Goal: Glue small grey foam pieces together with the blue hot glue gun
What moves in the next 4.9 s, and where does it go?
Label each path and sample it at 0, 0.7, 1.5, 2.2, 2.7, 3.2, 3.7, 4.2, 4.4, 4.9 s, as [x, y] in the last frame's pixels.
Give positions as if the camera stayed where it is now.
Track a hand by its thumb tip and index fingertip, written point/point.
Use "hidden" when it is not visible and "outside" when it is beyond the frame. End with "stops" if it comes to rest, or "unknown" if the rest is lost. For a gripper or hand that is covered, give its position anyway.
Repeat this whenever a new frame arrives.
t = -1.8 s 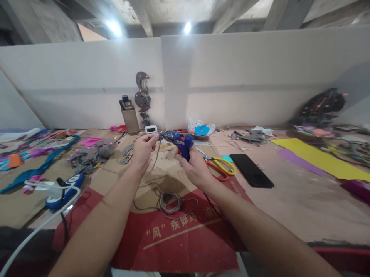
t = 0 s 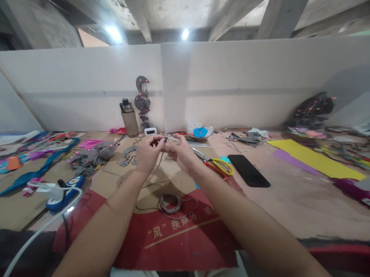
blue hot glue gun: hidden hidden hidden hidden [190, 162] [188, 160] [181, 139] [177, 143] stops
small blue craft piece: [165, 140] [165, 142] [171, 146] [162, 143] [148, 136] [152, 134] [154, 136] [158, 138] stops
left hand: [165, 140]/[165, 138] [165, 140]/[164, 142] [170, 147]/[172, 145] [159, 141]/[160, 142] [146, 136]/[144, 137] [150, 134]/[149, 134] [153, 135]/[151, 136] [157, 137]/[156, 139] stops
right hand: [166, 144]/[173, 135] [170, 140]/[171, 143] [173, 145]/[173, 147] [169, 147]/[167, 147] [157, 183]/[157, 189] [192, 168]/[196, 169] [180, 154]/[178, 143] [177, 156]/[173, 151] stops

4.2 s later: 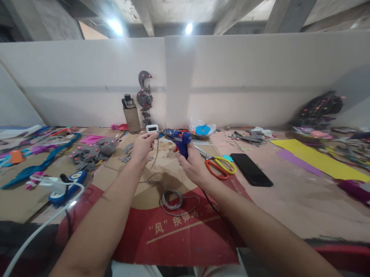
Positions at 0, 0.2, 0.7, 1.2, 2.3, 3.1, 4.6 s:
blue hot glue gun: [180, 139] [179, 139] [178, 140] [188, 141] [195, 158] stops
small blue craft piece: [160, 134] [161, 134] [160, 135] [158, 134] [168, 137] [169, 139] [171, 140]
left hand: [159, 134]/[158, 136] [160, 134]/[160, 135] [161, 134]/[160, 137] [156, 132]/[156, 133] [168, 137]/[165, 138] [169, 139]/[167, 138] [171, 138]/[169, 140]
right hand: [179, 152]/[175, 147] [179, 152]/[176, 147] [178, 152]/[175, 149] [186, 154]/[187, 148] [169, 138]/[170, 141] [170, 139]/[175, 142] [171, 141]/[172, 140]

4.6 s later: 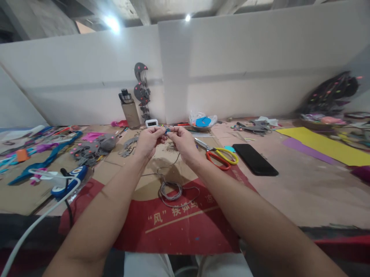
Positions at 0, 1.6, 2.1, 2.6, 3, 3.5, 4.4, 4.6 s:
blue hot glue gun: [193, 149] [193, 149] [193, 149] [192, 137] [190, 128] [183, 132] stops
small blue craft piece: [167, 131] [135, 128] [139, 124] [154, 126] [158, 129] [161, 130] stops
coiled grey cord: [171, 190] [177, 177] stops
left hand: [167, 129]/[166, 131] [133, 128]/[132, 128] [139, 125]/[137, 125] [153, 127]/[151, 126] [158, 130]/[156, 130] [162, 130]/[160, 130] stops
right hand: [167, 133]/[169, 131] [184, 98]/[178, 107] [188, 147]/[188, 157] unknown

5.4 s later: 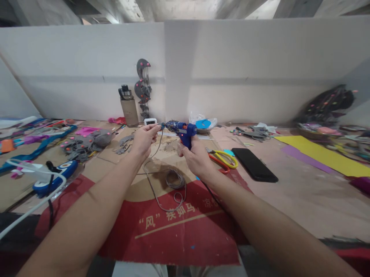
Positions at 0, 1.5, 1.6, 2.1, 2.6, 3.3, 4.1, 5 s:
blue hot glue gun: [184, 130] hidden hidden hidden hidden hidden [177, 149] [177, 149]
small blue craft piece: [162, 125] [166, 125] [164, 125] [168, 128] [170, 131] [173, 138] [168, 133] [121, 119]
left hand: [163, 126]/[160, 127] [166, 125]/[165, 125] [164, 124]/[164, 125] [169, 128]/[167, 130] [171, 131]/[171, 133] [173, 138]/[175, 137] [169, 130]/[167, 131] [122, 117]/[120, 119]
right hand: [180, 143]/[178, 139] [165, 131]/[172, 126] [168, 130]/[170, 129] [174, 128]/[173, 130] [174, 130]/[173, 130] [176, 136]/[175, 136] [174, 135]/[173, 137] [163, 158]/[165, 166]

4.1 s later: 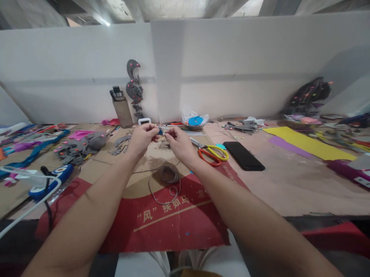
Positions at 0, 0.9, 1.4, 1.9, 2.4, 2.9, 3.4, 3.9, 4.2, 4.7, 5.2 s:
blue hot glue gun: [170, 147] [170, 147] [179, 147] [180, 124] [173, 126] [172, 126] [171, 127] [171, 127] [170, 128] [179, 141] [176, 146]
small blue craft piece: [160, 132] [114, 121] [135, 117] [146, 122] [151, 123] [153, 124] [151, 124] [152, 125] [149, 124] [154, 124] [169, 130]
left hand: [161, 129]/[159, 130] [115, 119]/[112, 121] [133, 115]/[131, 116] [145, 121]/[143, 122] [150, 124]/[147, 124] [153, 125]/[149, 126] [150, 124]/[148, 125] [152, 125]/[149, 127] [149, 123]/[146, 125] [154, 123]/[154, 124] [168, 129]/[166, 129]
right hand: [166, 133]/[165, 136] [156, 156]/[158, 163] [182, 153]/[187, 152] [176, 138]/[175, 127] [173, 141]/[170, 133] [172, 140]/[169, 133] [171, 141]/[169, 130] [170, 140]/[169, 127] [170, 142]/[168, 130] [181, 148]/[184, 147] [173, 132]/[170, 131]

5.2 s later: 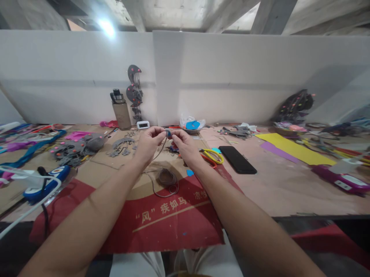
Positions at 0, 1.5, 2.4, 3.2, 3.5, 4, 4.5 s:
left hand: [168, 132]/[166, 133] [173, 135]/[172, 135] [171, 136]/[170, 137] [171, 136]/[170, 138] [172, 137]/[170, 138] [174, 139]/[175, 137] [171, 137]/[170, 138]
right hand: [172, 135]/[170, 135] [176, 134]/[175, 136] [175, 138]/[175, 138] [175, 137]/[177, 141] [175, 137]/[173, 137] [177, 137]/[176, 140] [174, 140]/[173, 136]

